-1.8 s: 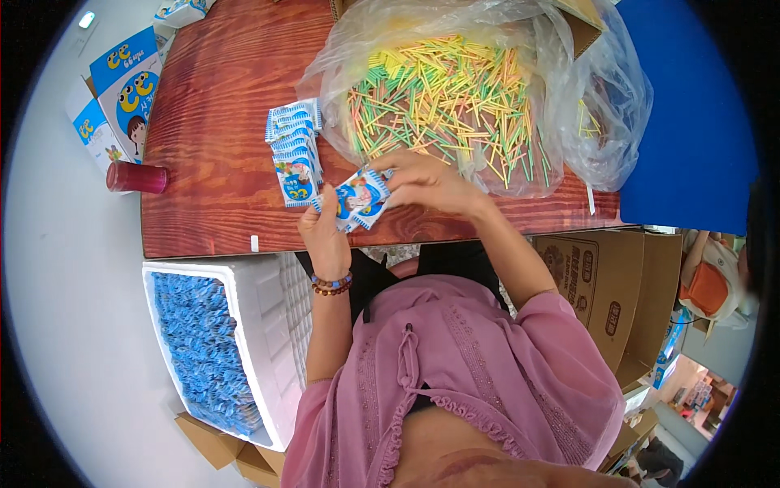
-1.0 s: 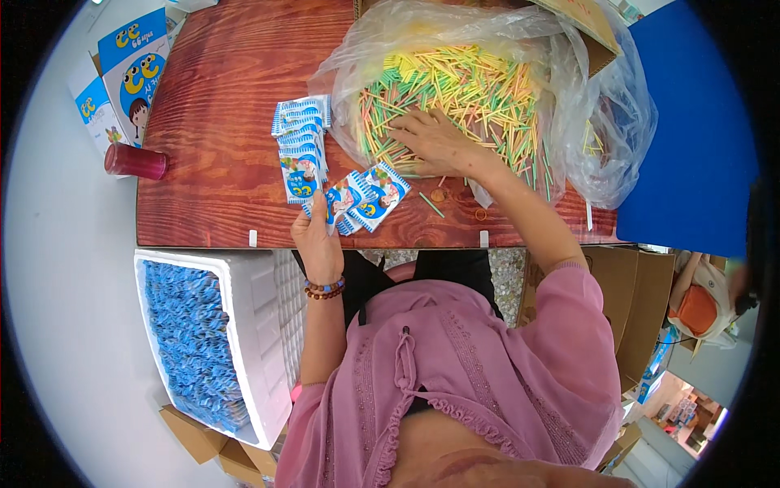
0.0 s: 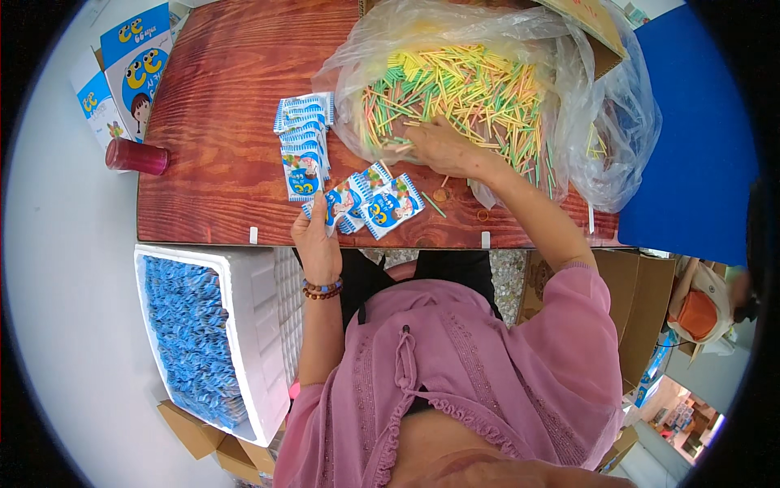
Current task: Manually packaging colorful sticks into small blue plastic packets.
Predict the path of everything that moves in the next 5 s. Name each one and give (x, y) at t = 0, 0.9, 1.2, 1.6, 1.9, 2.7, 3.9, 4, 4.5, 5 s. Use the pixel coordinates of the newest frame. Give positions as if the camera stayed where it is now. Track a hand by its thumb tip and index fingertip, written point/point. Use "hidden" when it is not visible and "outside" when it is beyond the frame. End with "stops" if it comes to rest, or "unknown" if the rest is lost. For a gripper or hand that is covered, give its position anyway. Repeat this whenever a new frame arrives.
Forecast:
blue and white cartoon packet: (339, 200) (340, 199) (340, 201) (337, 202) (337, 204) (343, 202) (377, 163) (377, 165) (381, 165) (374, 160)
bunch of colorful sticks: hidden hidden hidden hidden hidden (417, 123) (444, 123) (441, 128) (436, 137) (375, 131)
left hand: (315, 199)/(324, 195) (317, 197)/(327, 194) (316, 199)/(325, 194) (312, 201)/(321, 196) (314, 201)/(322, 196) (321, 197)/(329, 190) (348, 158)/(367, 161) (348, 159)/(366, 161) (353, 162)/(371, 160) (347, 158)/(364, 152)
right hand: (410, 153)/(408, 142) (418, 128)/(420, 124) (409, 131)/(409, 124) (394, 142)/(398, 130) (403, 124)/(405, 120) (410, 132)/(411, 125) (457, 109)/(433, 104) (452, 116)/(430, 108) (446, 126)/(436, 120) (412, 136)/(389, 114)

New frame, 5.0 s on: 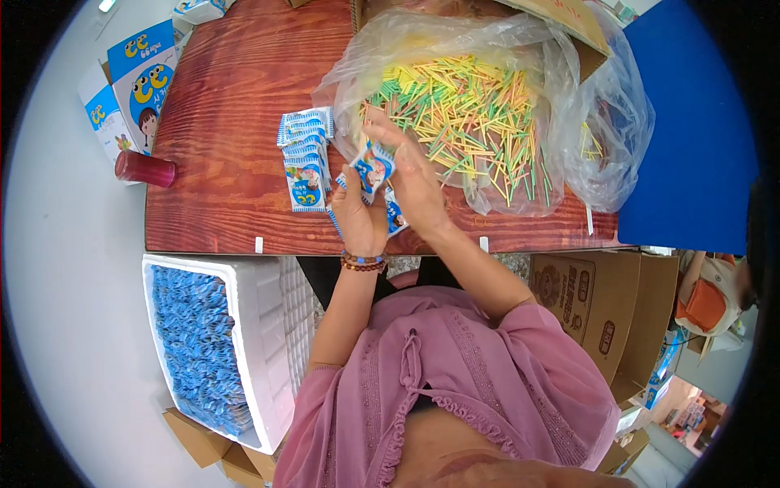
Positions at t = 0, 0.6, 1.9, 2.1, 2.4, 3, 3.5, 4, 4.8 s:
blue and white cartoon packet: (370, 171) (355, 177) (384, 150) (411, 145) (377, 146) (307, 196) stops
blue and white cartoon packet: (395, 215) (395, 215) (395, 215) (395, 215) (395, 215) (395, 215) (386, 210) (359, 200) (363, 195)
left hand: (345, 170)/(361, 163) (327, 182)/(345, 175) (354, 168)/(364, 153) (346, 170)/(347, 152) (351, 168)/(337, 149) (315, 208)/(282, 195) (378, 219)/(363, 212) (351, 211)/(342, 207) (349, 196)/(351, 192)
right hand: (403, 146)/(381, 126) (416, 156)/(425, 154) (406, 154)/(403, 148) (432, 136)/(428, 133) (401, 136)/(399, 137) (339, 166)/(345, 160) (413, 189)/(412, 178) (382, 179)/(381, 173) (386, 185)/(380, 179)

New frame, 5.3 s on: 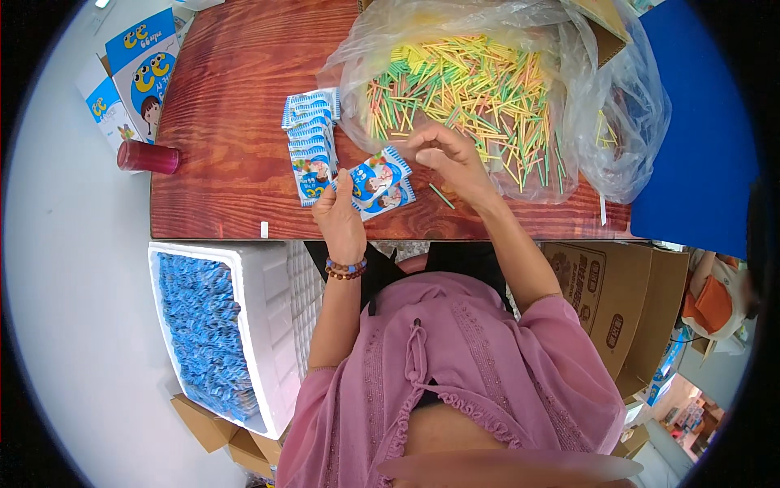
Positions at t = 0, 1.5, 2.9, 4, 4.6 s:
bunch of colorful sticks: hidden hidden hidden (483, 89) (474, 113)
left hand: (341, 173)/(357, 173) (356, 179)/(370, 176) (355, 181)/(364, 176) (359, 182)/(366, 178) (362, 182)/(368, 176)
right hand: (412, 163)/(407, 156) (448, 110)/(463, 96) (458, 131)/(460, 121) (472, 96)/(465, 86) (466, 118)/(469, 113)

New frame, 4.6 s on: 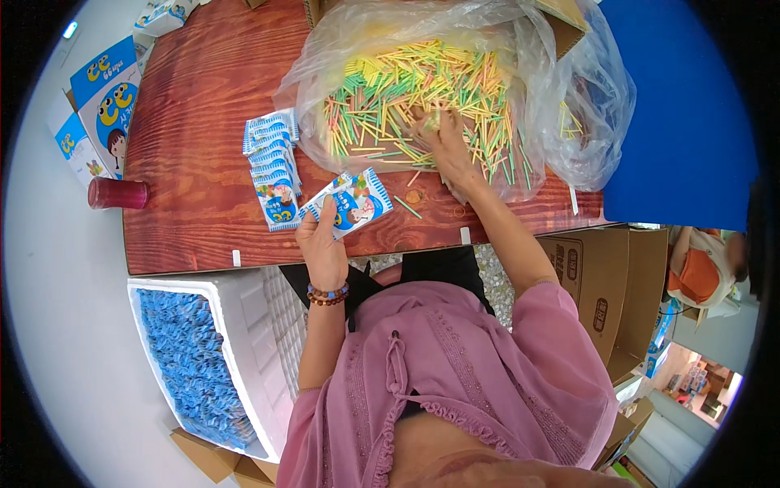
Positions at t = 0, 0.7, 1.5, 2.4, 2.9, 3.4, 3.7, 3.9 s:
blue and white cartoon packet: (331, 200) (364, 181) (363, 174) (313, 193) (268, 215) (276, 214) stops
blue and white cartoon packet: hidden hidden hidden (353, 212) (353, 212) (344, 200) (334, 195) (331, 195)
bunch of colorful sticks: (433, 120) (443, 118) (389, 145) hidden hidden hidden hidden hidden
left hand: (326, 202)/(331, 196) (330, 182)/(344, 176) (325, 177)/(342, 166) (291, 200)/(299, 172) (265, 219)/(259, 210) (330, 216)/(306, 205) (330, 213)/(315, 216) (326, 207)/(316, 202)
right hand: (425, 125)/(428, 120) (443, 114)/(432, 104) (389, 152)/(372, 134) (330, 192)/(323, 170) (273, 207)/(287, 195) (355, 193)/(355, 173) (362, 182)/(360, 167) (362, 187)/(362, 184)

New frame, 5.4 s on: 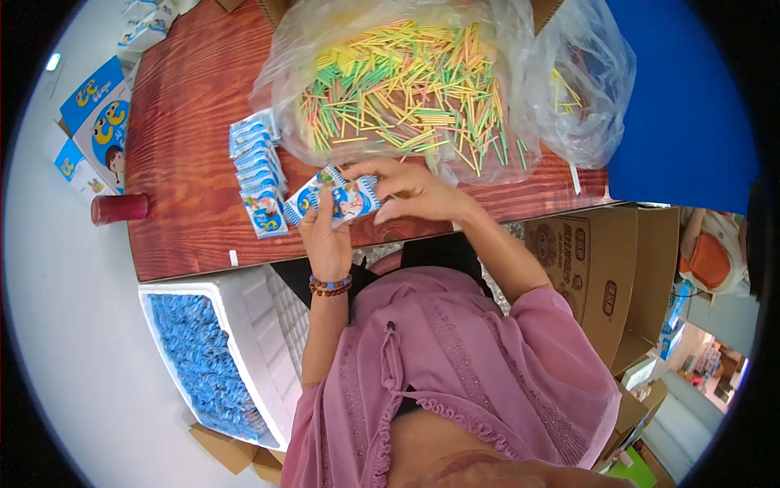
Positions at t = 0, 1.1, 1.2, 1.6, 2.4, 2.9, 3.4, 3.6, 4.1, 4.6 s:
blue and white cartoon packet: (347, 200) (349, 202) (347, 204) (350, 200) (345, 205) (342, 201) (342, 187) (351, 164) stops
bunch of colorful sticks: hidden hidden (441, 112) (487, 111) (456, 94) (426, 96) (439, 89) (422, 94) (388, 122) (385, 132)
left hand: (321, 192)/(331, 186) (321, 198)/(329, 189) (320, 199)/(327, 191) (323, 198)/(328, 188) (319, 202)/(322, 195) (318, 200)/(323, 192) (320, 188)/(330, 182) (327, 167)/(338, 163) (322, 164)/(335, 157) (310, 171)/(328, 156)
right hand: (384, 219)/(368, 204) (439, 134)/(442, 122) (444, 124)/(449, 112) (487, 117)/(497, 117) (452, 94)/(445, 92) (411, 105)/(408, 94) (431, 82)/(419, 83) (423, 80)/(399, 81) (390, 111)/(364, 98) (375, 126)/(360, 117)

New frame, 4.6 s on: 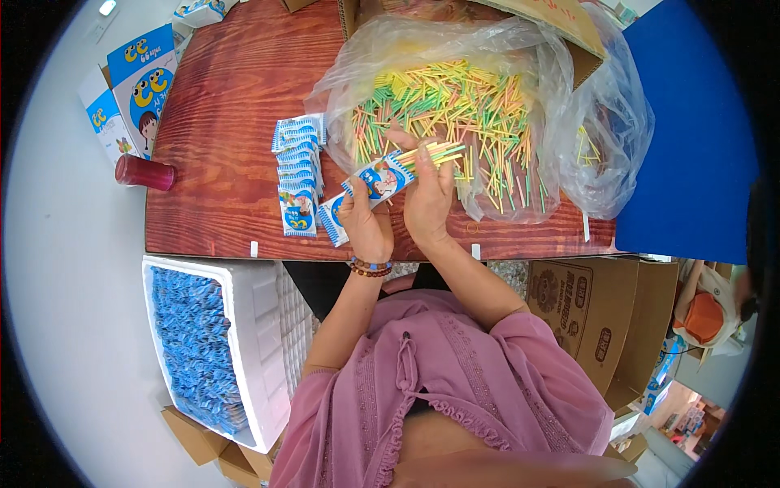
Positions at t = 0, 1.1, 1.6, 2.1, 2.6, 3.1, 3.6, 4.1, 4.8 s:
blue and white cartoon packet: (381, 181) (367, 175) (347, 172) (311, 201) (296, 217) stops
blue and white cartoon packet: (334, 220) (334, 220) (334, 220) (334, 220) (334, 220) (363, 209) (365, 208) (365, 199) (375, 194)
left hand: (349, 180)/(368, 170) (345, 174)/(363, 158) (327, 177)/(343, 158) (311, 211)/(307, 198) (304, 231)/(282, 220) (353, 210)/(339, 195) (357, 206)/(344, 198) (357, 194)/(350, 196) (367, 189)/(369, 186)
right hand: (422, 149)/(409, 139) (372, 147)/(348, 129) (400, 132)/(386, 128) (326, 194)/(327, 194) (338, 173)/(345, 173) (385, 187)/(394, 183) (436, 160)/(443, 149) (437, 173)/(445, 165) (395, 189)/(394, 188)

